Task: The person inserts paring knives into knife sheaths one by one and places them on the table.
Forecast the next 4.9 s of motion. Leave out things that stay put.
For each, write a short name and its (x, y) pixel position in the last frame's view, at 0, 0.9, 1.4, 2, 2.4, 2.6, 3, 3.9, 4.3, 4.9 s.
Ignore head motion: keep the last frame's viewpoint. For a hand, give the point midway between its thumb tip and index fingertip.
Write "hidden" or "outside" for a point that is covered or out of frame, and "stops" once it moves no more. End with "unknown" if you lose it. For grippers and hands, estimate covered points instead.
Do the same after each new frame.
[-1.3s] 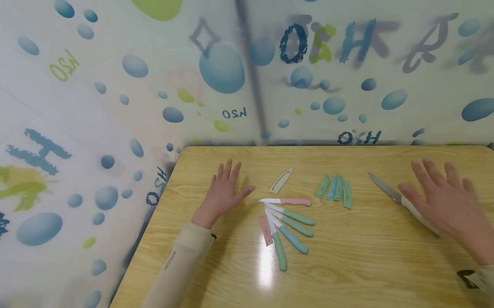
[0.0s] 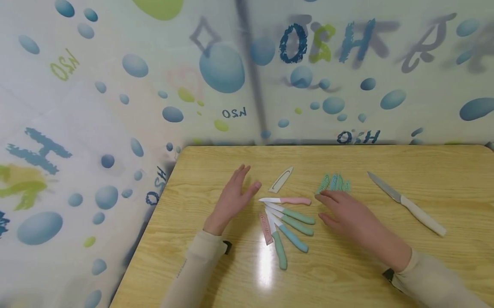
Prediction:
green-handled paring knife: (292, 214) (290, 212) (289, 212) (310, 215) (331, 220) (336, 222) stops
left hand: (250, 174) (249, 178) (251, 178) (254, 177) (255, 176) (257, 175) (276, 175) unknown
right hand: (314, 206) (289, 216) (289, 216) (310, 218) (331, 226) (335, 227) (340, 220) (358, 207) stops

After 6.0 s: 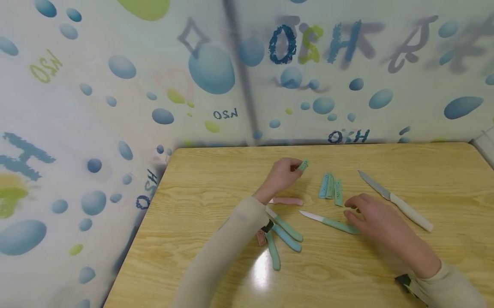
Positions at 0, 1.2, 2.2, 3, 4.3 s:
green-handled paring knife: (330, 222) (327, 222) (327, 209) (320, 210) (317, 209)
green knife sheath: (303, 167) (283, 178) (276, 185) (281, 187) (286, 188)
left hand: (300, 168) (284, 172) (274, 178) (276, 181) (281, 181)
right hand: (341, 211) (326, 226) (325, 211) (318, 212) (314, 212)

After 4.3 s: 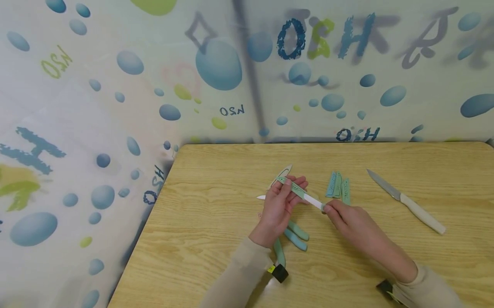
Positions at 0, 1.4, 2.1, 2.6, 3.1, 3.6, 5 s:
green-handled paring knife: (324, 208) (321, 205) (319, 204) (319, 204) (320, 204) (322, 204) (382, 188)
green knife sheath: (293, 187) (298, 190) (299, 190) (302, 193) (303, 193) (305, 193) (365, 173)
left hand: (288, 179) (295, 182) (296, 182) (299, 184) (299, 184) (301, 184) (267, 177)
right hand: (321, 212) (316, 208) (316, 207) (315, 206) (315, 206) (316, 207) (379, 194)

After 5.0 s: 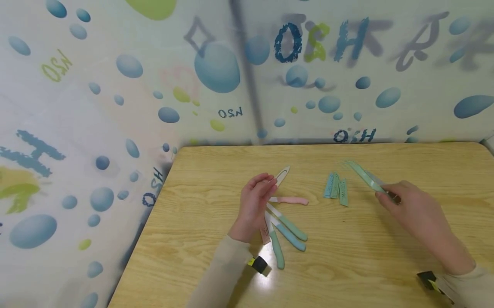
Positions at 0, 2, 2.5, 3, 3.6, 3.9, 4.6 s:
green-handled paring knife: (378, 187) (422, 186) stops
green knife sheath: (361, 173) (412, 172) stops
pink knife sheath: (264, 232) (264, 232) (264, 232) (264, 232) (260, 227) (250, 218) (246, 206)
left hand: (265, 178) (237, 178) (244, 184) (251, 204) (254, 214) (247, 204) (243, 202)
right hand: (376, 194) (426, 186) (404, 189) (390, 195) (384, 196) stops

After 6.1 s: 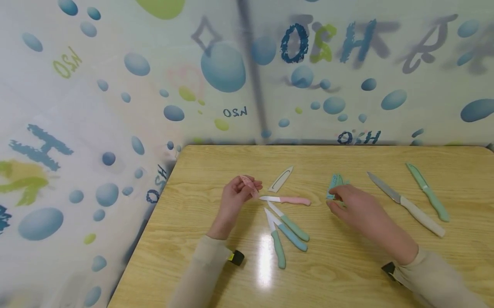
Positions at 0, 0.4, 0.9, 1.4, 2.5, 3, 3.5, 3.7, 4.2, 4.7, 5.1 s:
pink-handled paring knife: (285, 199) (285, 199) (284, 199) (286, 199) (304, 201) (317, 202) (319, 210) stops
pink knife sheath: (250, 185) (253, 187) (255, 189) (255, 189) (257, 188) (264, 189) (275, 188) (277, 187) (280, 187) (284, 187) (286, 188)
left hand: (250, 182) (252, 182) (252, 183) (251, 182) (253, 181) (260, 183) (271, 182) (273, 180) (277, 180) (282, 181) (284, 182)
right hand: (325, 200) (301, 203) (288, 201) (286, 201) (302, 202) (312, 205) (314, 214) stops

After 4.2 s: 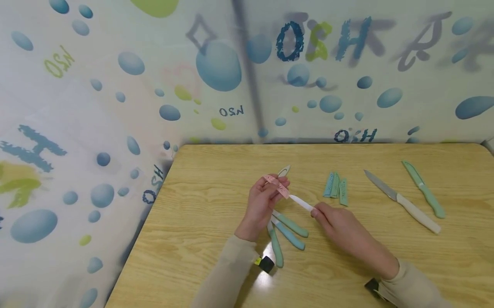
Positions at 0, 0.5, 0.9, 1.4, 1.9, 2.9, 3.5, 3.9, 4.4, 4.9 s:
pink knife sheath: (277, 186) (280, 186) (283, 187) (286, 189) (291, 191) (299, 190) (304, 193) (307, 195) (302, 192) (301, 192)
left hand: (274, 179) (278, 180) (280, 181) (284, 182) (288, 185) (297, 184) (302, 188) (305, 190) (298, 185) (299, 184)

